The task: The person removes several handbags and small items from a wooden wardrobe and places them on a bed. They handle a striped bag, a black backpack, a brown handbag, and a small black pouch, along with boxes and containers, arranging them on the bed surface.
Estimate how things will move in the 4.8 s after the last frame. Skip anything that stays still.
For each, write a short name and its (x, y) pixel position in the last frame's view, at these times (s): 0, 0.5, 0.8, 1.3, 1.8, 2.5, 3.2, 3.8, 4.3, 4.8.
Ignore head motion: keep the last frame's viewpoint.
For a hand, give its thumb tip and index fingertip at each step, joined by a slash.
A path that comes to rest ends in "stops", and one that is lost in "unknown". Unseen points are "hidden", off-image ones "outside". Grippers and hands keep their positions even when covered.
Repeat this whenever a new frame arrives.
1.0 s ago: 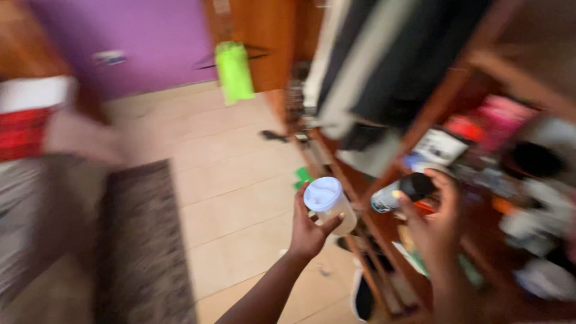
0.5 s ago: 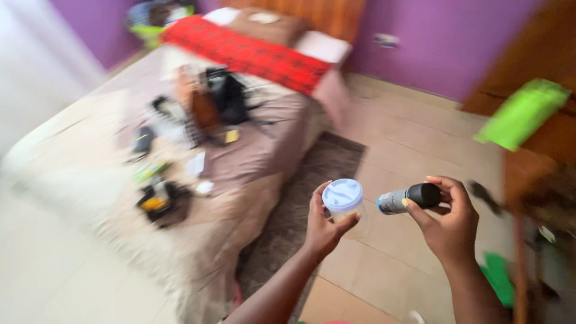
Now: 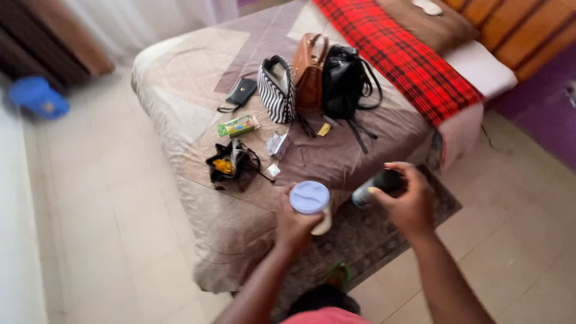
clear plastic cup with lavender lid: (311, 205) (291, 159) (296, 164) (299, 161) (294, 150) hidden hidden hidden hidden hidden
spray can with black cap: (376, 187) (326, 148) (319, 163) (314, 166) (296, 178) stops
left hand: (323, 214)/(295, 186) (303, 164)/(276, 148) (300, 160)/(279, 147) (299, 163)/(288, 144) (308, 157)/(288, 136) (491, 225)/(492, 222) outside unknown
right hand: (373, 189)/(388, 167) (326, 137)/(326, 122) (314, 144)/(314, 130) (306, 144)/(303, 133) (322, 149)/(320, 132) outside unknown

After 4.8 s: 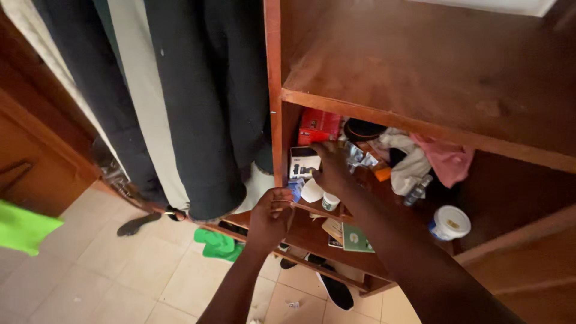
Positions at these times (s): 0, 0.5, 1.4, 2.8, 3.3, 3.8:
small white product box: (304, 163) (306, 181) (285, 231) outside outside outside
red product box: (319, 127) (319, 127) (321, 146) hidden hidden outside
left hand: (289, 208)/(288, 195) (307, 193)/(290, 169) (298, 254)/(275, 235) unknown
right hand: (312, 169)/(311, 142) (323, 185)/(317, 165) (323, 166)/(333, 125) unknown

